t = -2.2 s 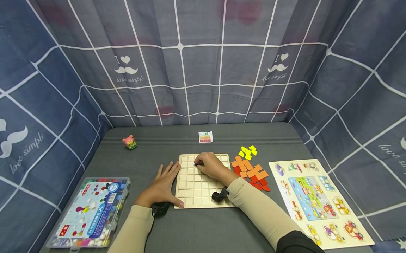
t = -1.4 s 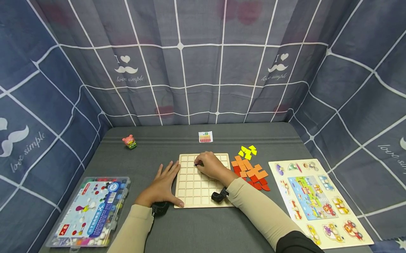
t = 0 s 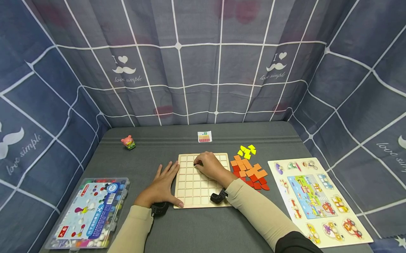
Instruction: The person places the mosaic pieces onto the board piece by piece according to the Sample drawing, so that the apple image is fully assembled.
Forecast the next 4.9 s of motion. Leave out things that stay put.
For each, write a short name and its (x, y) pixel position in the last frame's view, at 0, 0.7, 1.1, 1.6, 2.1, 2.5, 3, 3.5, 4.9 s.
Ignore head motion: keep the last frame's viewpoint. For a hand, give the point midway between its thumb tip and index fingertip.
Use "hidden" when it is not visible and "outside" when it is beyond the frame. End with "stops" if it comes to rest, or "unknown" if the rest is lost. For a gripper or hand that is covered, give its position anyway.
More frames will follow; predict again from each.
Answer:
yellow square mosaic piece: (243, 148) (243, 148) (243, 148) (243, 148) (243, 149) (243, 149) (242, 148) (239, 148) (217, 152)
right hand: (192, 166) (214, 151) (236, 147) (242, 148) (242, 149) (241, 149) (241, 148) (238, 148) (215, 154)

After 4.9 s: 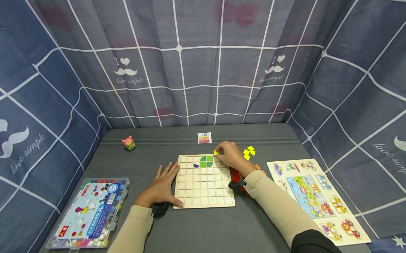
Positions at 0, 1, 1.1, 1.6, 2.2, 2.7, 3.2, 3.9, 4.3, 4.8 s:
yellow square mosaic piece: (216, 153) (194, 164) (193, 167) (187, 171) (183, 172) stops
right hand: (214, 155) (191, 167) (189, 169) (183, 174) (179, 175) (178, 175) (181, 174) (193, 166) (213, 153) (239, 146)

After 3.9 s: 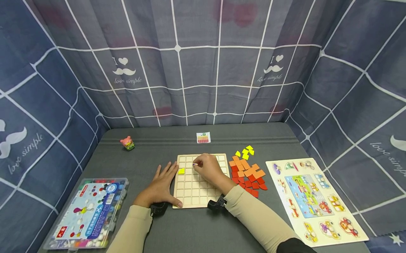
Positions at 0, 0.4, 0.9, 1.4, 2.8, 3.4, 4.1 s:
yellow square mosaic piece: (245, 151) (245, 151) (245, 151) (245, 151) (244, 151) (242, 149) (226, 150)
right hand: (192, 166) (212, 153) (238, 145) (245, 151) (244, 151) (241, 150) (224, 151)

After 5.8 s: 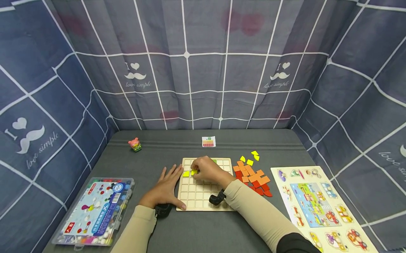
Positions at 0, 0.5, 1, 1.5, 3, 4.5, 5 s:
right hand: (192, 174) (190, 175) (189, 176) (189, 176) (240, 153) (241, 159) (238, 158)

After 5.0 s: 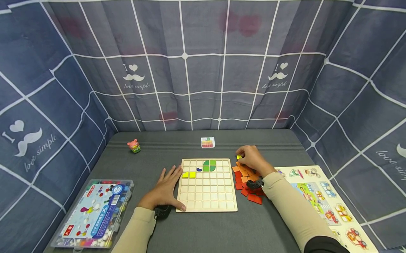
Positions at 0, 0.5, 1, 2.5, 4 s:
yellow square mosaic piece: (239, 157) (231, 158) (219, 162) (198, 175) (199, 174)
right hand: (237, 158) (229, 159) (217, 163) (196, 176) (221, 160)

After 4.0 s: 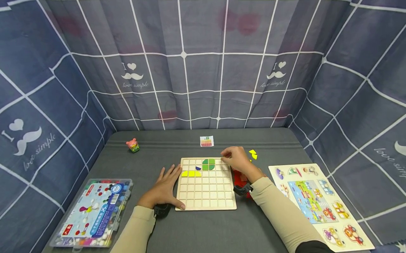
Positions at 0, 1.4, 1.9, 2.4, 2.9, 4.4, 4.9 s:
yellow square mosaic piece: (254, 156) (254, 156) (254, 156) (253, 156) (253, 156) (222, 163) (210, 170)
right hand: (220, 158) (253, 153) (255, 158) (253, 156) (251, 158) (220, 164) (208, 171)

